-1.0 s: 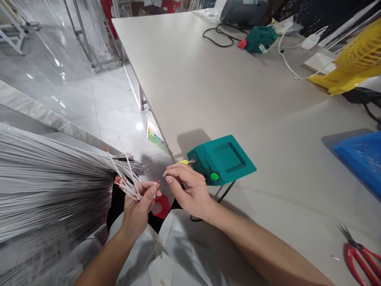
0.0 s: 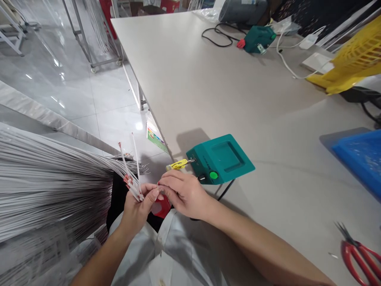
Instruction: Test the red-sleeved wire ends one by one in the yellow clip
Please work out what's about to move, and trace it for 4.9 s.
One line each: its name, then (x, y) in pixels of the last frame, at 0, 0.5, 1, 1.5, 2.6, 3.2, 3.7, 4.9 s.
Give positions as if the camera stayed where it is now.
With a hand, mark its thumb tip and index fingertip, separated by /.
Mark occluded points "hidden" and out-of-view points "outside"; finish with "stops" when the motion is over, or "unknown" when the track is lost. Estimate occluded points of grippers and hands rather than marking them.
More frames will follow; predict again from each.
bunch of white wires with red-sleeved ends: (135, 186) (132, 189) (135, 186) (142, 175) hidden (133, 181) (131, 180) (133, 183)
left hand: (158, 190)/(160, 192) (154, 188)/(155, 187) (157, 187)/(157, 184) (164, 177)/(161, 163) unknown
right hand: (165, 188)/(159, 189) (161, 185)/(163, 191) (171, 184)/(171, 184) (188, 162)/(177, 166) (177, 176)/(174, 153) (160, 187)/(154, 185) (164, 203)/(159, 205) (165, 183)/(159, 186)

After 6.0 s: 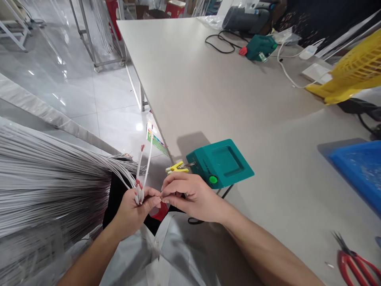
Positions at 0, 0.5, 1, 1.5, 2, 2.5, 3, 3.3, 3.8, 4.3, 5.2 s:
bunch of white wires with red-sleeved ends: (139, 188) (136, 184) (137, 184) (130, 184) (133, 184) (133, 184) (129, 185) (136, 185) stops
left hand: (160, 197)/(161, 203) (159, 190)/(160, 193) (158, 191)/(159, 193) (155, 185)/(154, 187) (159, 189)/(158, 188) (158, 189)/(155, 188) (154, 189)/(152, 189) (160, 191)/(156, 190) (160, 194)/(157, 196) (158, 190)/(156, 192) (159, 192)/(161, 196)
right hand: (164, 196)/(160, 203) (161, 189)/(158, 191) (161, 188)/(158, 192) (171, 190)/(164, 189) (163, 185)/(159, 190) (165, 185)/(162, 183) (167, 185)/(162, 190) (163, 186)/(162, 188) (163, 190)/(162, 193) (164, 190)/(158, 189) (164, 190)/(160, 193)

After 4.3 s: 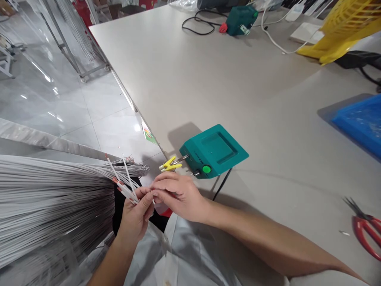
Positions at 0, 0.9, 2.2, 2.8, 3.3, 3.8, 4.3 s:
bunch of white wires with red-sleeved ends: (129, 191) (133, 191) (134, 189) (136, 176) (140, 176) (137, 180) (124, 190)
left hand: (152, 192)/(152, 194) (155, 193)/(159, 196) (157, 191)/(155, 181) (158, 177)/(155, 165) (164, 178)/(158, 165) (161, 180)/(155, 167) (151, 191)/(150, 188)
right hand: (156, 191)/(150, 191) (158, 190)/(156, 193) (171, 179)/(170, 176) (177, 162)/(176, 163) (178, 160)/(178, 164) (173, 176)/(167, 154) (157, 189)/(150, 186)

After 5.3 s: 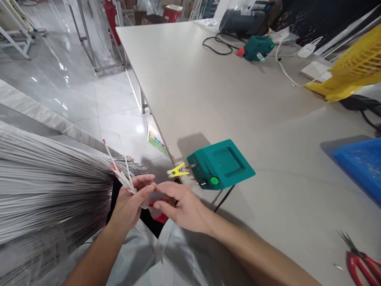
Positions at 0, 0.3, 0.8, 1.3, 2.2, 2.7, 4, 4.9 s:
bunch of white wires with red-sleeved ends: (127, 182) (142, 176) (135, 175) (135, 180) (138, 184) (137, 185) (147, 184) (136, 187)
left hand: (153, 186)/(152, 177) (158, 185)/(156, 178) (144, 178)/(148, 182) (155, 186)/(155, 184) (160, 191)/(160, 194) (158, 193)/(157, 192) (159, 195)/(157, 204) (158, 200)/(157, 202)
right hand: (156, 204)/(151, 199) (149, 208)/(148, 216) (157, 194)/(161, 207) (156, 202)/(152, 205) (166, 185)/(163, 194) (167, 185)/(163, 184) (168, 199)/(164, 199) (161, 197)/(159, 200)

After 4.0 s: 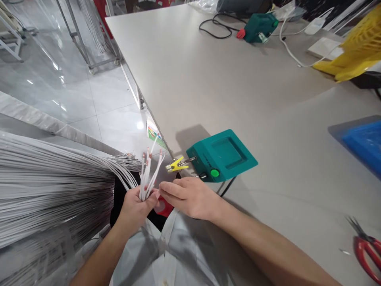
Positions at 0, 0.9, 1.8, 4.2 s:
bunch of white wires with red-sleeved ends: (146, 181) (134, 185) stops
left hand: (158, 191)/(157, 200) (157, 196)/(156, 198) (160, 194)/(161, 191) (156, 190)/(157, 188)
right hand: (167, 195)/(164, 195) (159, 194)/(157, 197) (166, 187)/(161, 191) (165, 188)/(163, 195)

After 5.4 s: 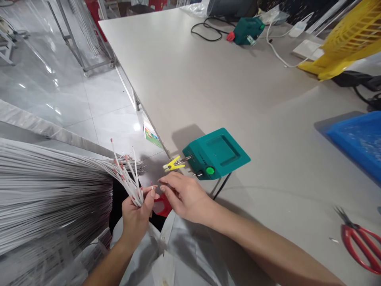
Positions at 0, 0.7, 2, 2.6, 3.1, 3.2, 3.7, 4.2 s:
bunch of white wires with red-sleeved ends: (133, 189) (140, 192) (146, 170) (148, 171) (136, 176) (131, 177) (131, 181) (133, 178)
yellow clip: (174, 164) (174, 164) (172, 166) (173, 166) (172, 167) (164, 169) stops
left hand: (154, 190)/(156, 190) (158, 196)/(159, 194) (165, 176)/(160, 164) (166, 177)/(161, 166) (156, 180)/(151, 172) (152, 180)/(151, 179) (153, 187)/(155, 192) (154, 184)/(155, 185)
right hand: (164, 188)/(159, 188) (163, 193)/(166, 199) (182, 158)/(182, 163) (180, 170)/(176, 156) (172, 177)/(170, 158) (173, 176)/(166, 166) (156, 186)/(151, 189) (174, 163)/(165, 164)

